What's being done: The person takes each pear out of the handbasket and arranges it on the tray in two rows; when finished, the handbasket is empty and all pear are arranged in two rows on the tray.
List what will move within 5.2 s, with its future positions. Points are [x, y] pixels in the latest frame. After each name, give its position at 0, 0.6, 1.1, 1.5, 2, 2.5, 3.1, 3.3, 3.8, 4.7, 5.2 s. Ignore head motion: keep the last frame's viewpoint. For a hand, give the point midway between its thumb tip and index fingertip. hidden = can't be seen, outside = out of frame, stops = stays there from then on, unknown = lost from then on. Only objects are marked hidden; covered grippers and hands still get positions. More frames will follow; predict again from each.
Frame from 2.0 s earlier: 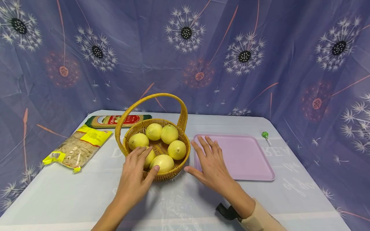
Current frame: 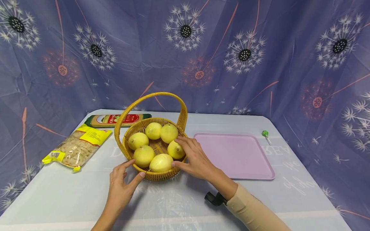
left hand: [138, 168] [139, 164] [138, 160] [138, 156] [138, 155] [139, 157] [139, 155] [139, 156] [140, 161] stops
right hand: [173, 152] [171, 152] [170, 149] [168, 147] [164, 147] [161, 145] [164, 143] [165, 143] [165, 143] [157, 155] [157, 161]

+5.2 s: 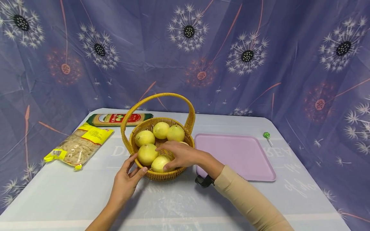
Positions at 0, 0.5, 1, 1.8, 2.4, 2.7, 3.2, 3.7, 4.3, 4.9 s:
yellow pear: [182, 146] [182, 146] [180, 151] [180, 152] [179, 152] [180, 152] [181, 151] [181, 148] [186, 145] [195, 140]
right hand: [158, 161] [168, 156] [175, 153] [177, 153] [175, 153] [176, 152] [178, 150] [178, 147] [183, 143] [194, 138]

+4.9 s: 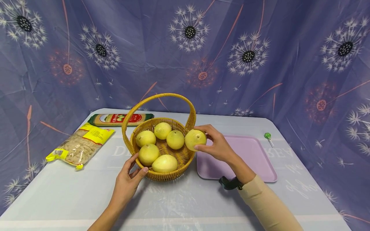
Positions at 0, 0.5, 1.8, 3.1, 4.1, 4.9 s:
yellow pear: [195, 140] [205, 136] [208, 136] stops
right hand: [195, 139] [205, 134] [207, 132] [206, 134] [206, 134] [204, 132]

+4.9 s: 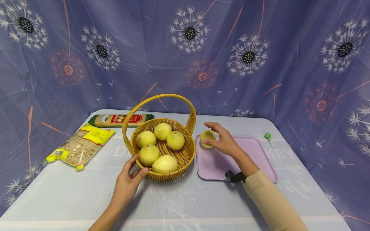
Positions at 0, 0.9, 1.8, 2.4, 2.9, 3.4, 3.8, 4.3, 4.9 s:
yellow pear: [176, 140] [176, 140] [175, 140] [174, 140] [173, 141] [170, 144] stops
right hand: [204, 132] [180, 138] [172, 136] [172, 138] [170, 140] [168, 144] stops

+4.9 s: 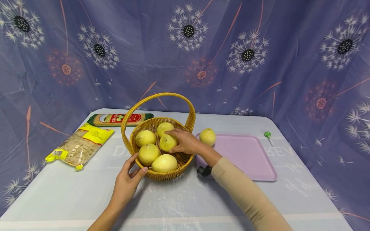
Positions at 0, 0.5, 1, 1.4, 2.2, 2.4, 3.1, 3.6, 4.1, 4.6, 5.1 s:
yellow pear: [168, 142] [169, 142] [174, 141] [180, 139] [200, 135] [209, 134] [225, 134] [227, 136] stops
right hand: [166, 142] [168, 142] [173, 142] [179, 139] [202, 135] [210, 134] [226, 133] [229, 134] stops

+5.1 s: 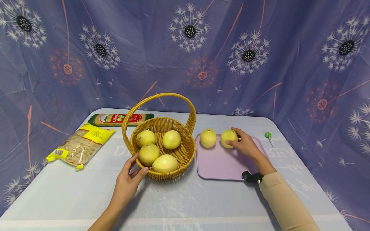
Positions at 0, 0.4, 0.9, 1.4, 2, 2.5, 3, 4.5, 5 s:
right hand: [230, 135] [231, 133] [226, 131] [214, 133] [190, 138] [176, 138] [170, 138] [164, 140] [164, 139]

